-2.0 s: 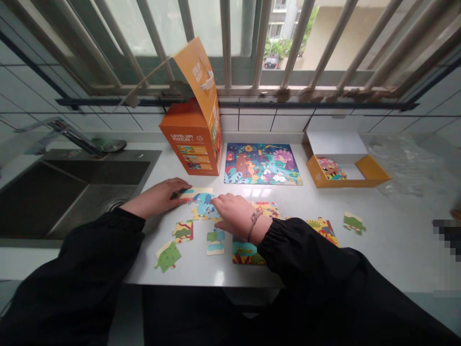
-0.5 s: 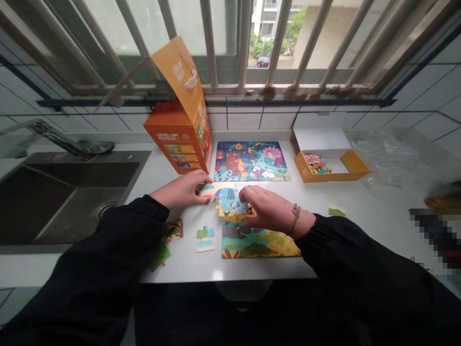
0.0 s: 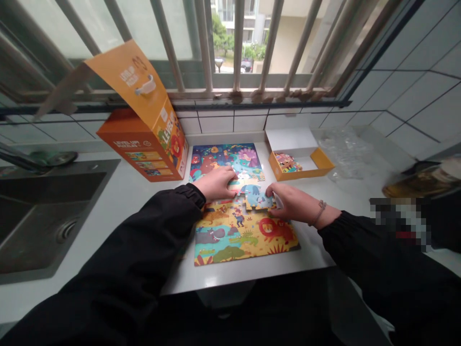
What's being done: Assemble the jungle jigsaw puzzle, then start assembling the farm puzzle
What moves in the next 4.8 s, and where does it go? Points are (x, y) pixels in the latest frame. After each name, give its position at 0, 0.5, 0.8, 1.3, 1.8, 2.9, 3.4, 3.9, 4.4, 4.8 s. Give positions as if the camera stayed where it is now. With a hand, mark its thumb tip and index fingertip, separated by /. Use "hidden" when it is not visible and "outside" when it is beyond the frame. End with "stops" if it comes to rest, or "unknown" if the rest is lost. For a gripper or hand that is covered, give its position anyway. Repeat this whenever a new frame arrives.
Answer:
green treetop puzzle piece with cream edge: (306, 210) (306, 210) (306, 210) (306, 210) (309, 213) (283, 229) (301, 223) (317, 217) stops
blue, green and cream puzzle piece: (177, 249) (177, 249) (177, 249) (177, 249) (177, 249) (168, 249) (199, 236) (224, 243) (248, 216) (199, 204)
left hand: (234, 193)/(236, 184) (241, 191)/(240, 184) (239, 215)/(242, 197) (235, 269)/(241, 231) (224, 283)/(235, 259) (174, 246)/(174, 238) (194, 233)/(190, 238) (214, 246)/(215, 249) (245, 281)/(245, 249) (247, 286)/(245, 251)
right hand: (273, 211)/(269, 199) (275, 206)/(272, 201) (274, 214)/(267, 208) (275, 231)/(265, 220) (308, 218)/(306, 208) (281, 236)/(284, 223) (299, 222)/(302, 217) (231, 245)/(233, 239) (247, 220)/(245, 207) (204, 204)/(200, 195)

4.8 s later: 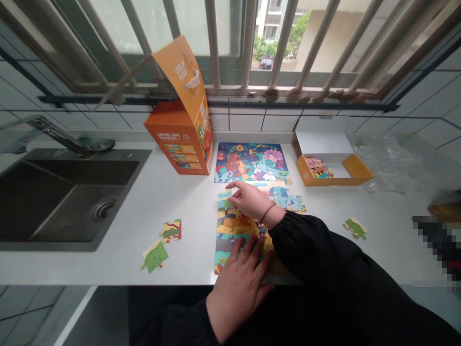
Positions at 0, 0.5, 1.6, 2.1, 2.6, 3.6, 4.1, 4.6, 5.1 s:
blue, green and cream puzzle piece: (226, 199) (239, 197) (250, 196) (320, 246) (333, 244) (329, 243) stops
yellow puzzle piece with red branches and foliage: (171, 231) (171, 231) (171, 231) (171, 231) (173, 226) (224, 198) (224, 198) (226, 191) (237, 194)
left hand: (274, 289)/(272, 253) (259, 284)/(262, 255) (248, 281)/(255, 257) (158, 252)/(145, 233) (176, 231)/(170, 224) (223, 195)/(223, 193) (223, 195)/(222, 192) (223, 193)/(221, 182) (232, 194)/(234, 190)
right hand: (232, 200)/(227, 191) (245, 197)/(241, 189) (255, 199)/(253, 189) (323, 248)/(320, 236) (337, 246)/(335, 235) stops

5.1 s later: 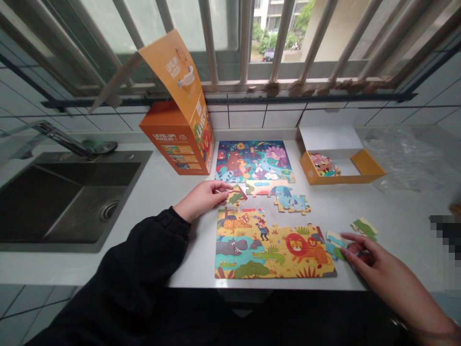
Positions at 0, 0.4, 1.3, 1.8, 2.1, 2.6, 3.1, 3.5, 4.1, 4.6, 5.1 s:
green tree puzzle piece: (155, 259) (155, 259) (155, 259) (155, 259) (155, 259) (155, 259) (155, 259) (155, 259) (155, 255) (224, 195) (233, 194)
yellow puzzle piece with red branches and foliage: (237, 194) (244, 201) (241, 194) (247, 194) (256, 199) (257, 198) (262, 202) (273, 288) (302, 259) (302, 256) (306, 255)
left hand: (231, 194)/(234, 191) (240, 198)/(246, 194) (240, 197)/(232, 195) (244, 195)/(243, 191) (252, 200)/(253, 194) (253, 199)/(253, 195) (254, 200)/(256, 199) (267, 277)/(277, 263) (164, 257)/(152, 249) (225, 190)/(222, 190) (230, 186)/(229, 187)

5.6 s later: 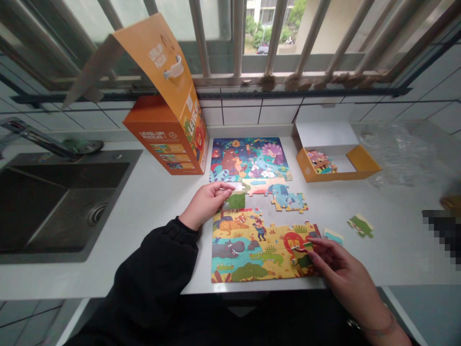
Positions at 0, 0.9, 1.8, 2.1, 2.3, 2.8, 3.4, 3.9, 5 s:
green tree puzzle piece: (236, 199) (228, 196) (197, 205) (192, 204) stops
green treetop puzzle piece with cream edge: (361, 226) (361, 226) (358, 223) (359, 223) (352, 222) (262, 248) (235, 190) (239, 187) (240, 192)
yellow puzzle piece with red branches and foliage: (303, 257) (308, 255) (378, 235) (379, 234) (377, 236) (392, 250) (392, 250) (392, 250) hidden
left hand: (233, 191)/(233, 191) (224, 189)/(224, 188) (205, 205)/(207, 203) (244, 257)/(253, 239) (247, 273)/(258, 244) (248, 256)/(247, 238) (234, 198)/(229, 192) (234, 192)/(231, 183) (234, 197)/(234, 186)
right hand: (309, 253)/(307, 243) (316, 252)/(313, 242) (356, 231)/(362, 219) (356, 227)/(363, 218) (349, 228)/(358, 218) (272, 261)/(274, 235) (275, 250)/(274, 228) (282, 219)/(275, 206) (262, 198)/(256, 190)

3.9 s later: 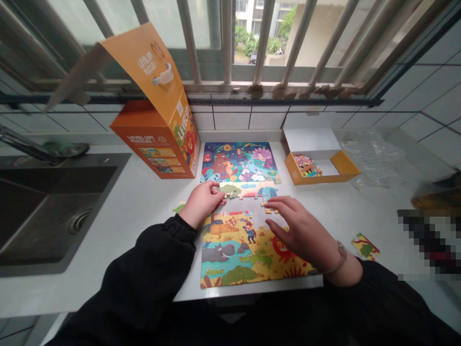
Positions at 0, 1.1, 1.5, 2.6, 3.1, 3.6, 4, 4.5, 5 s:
joined puzzle section with blue elephant: (264, 193) (265, 201) (269, 206) (273, 211) (274, 214) stops
green treetop puzzle piece with cream edge: (230, 191) (231, 196) (230, 195) (229, 196) (228, 199) stops
left hand: (224, 196)/(222, 187) (224, 201)/(224, 191) (226, 200)/(225, 191) (226, 202)/(225, 192) (223, 204)/(223, 195) (224, 204)/(226, 195) (229, 246)/(232, 230) (228, 213)/(228, 209) (226, 205)/(228, 198)
right hand: (269, 222)/(264, 209) (252, 202)/(246, 194) (251, 202)/(247, 193) (250, 206)/(246, 202) (253, 204)/(248, 200) (248, 208)/(243, 199) (249, 204)/(243, 195) (252, 205)/(244, 199) (248, 206)/(241, 203)

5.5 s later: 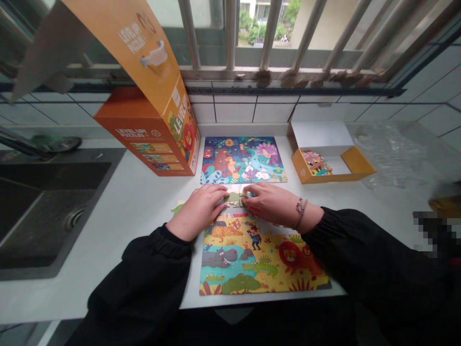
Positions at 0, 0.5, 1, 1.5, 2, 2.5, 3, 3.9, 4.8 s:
joined puzzle section with blue elephant: (279, 220) (278, 221) (279, 221) (276, 211) (272, 201) (269, 202) (268, 203) (262, 202) (269, 204)
green treetop puzzle piece with cream edge: (233, 198) (233, 197) (234, 198) (236, 198) (241, 198) (242, 198) (242, 199) (237, 199) (232, 199)
left hand: (228, 206)/(230, 198) (228, 206)/(230, 198) (228, 206)/(230, 198) (234, 210)/(241, 202) (243, 213)/(246, 205) (240, 208)/(244, 204) (240, 208)/(248, 202) (232, 206)/(239, 202) (229, 203)/(237, 196)
right hand: (250, 206)/(246, 206) (252, 207)/(245, 205) (251, 209)/(247, 207) (250, 208)/(244, 207) (268, 193)/(264, 186) (263, 205)/(258, 201) (262, 209)/(255, 205) (257, 207)/(251, 206) (314, 211)/(303, 205)

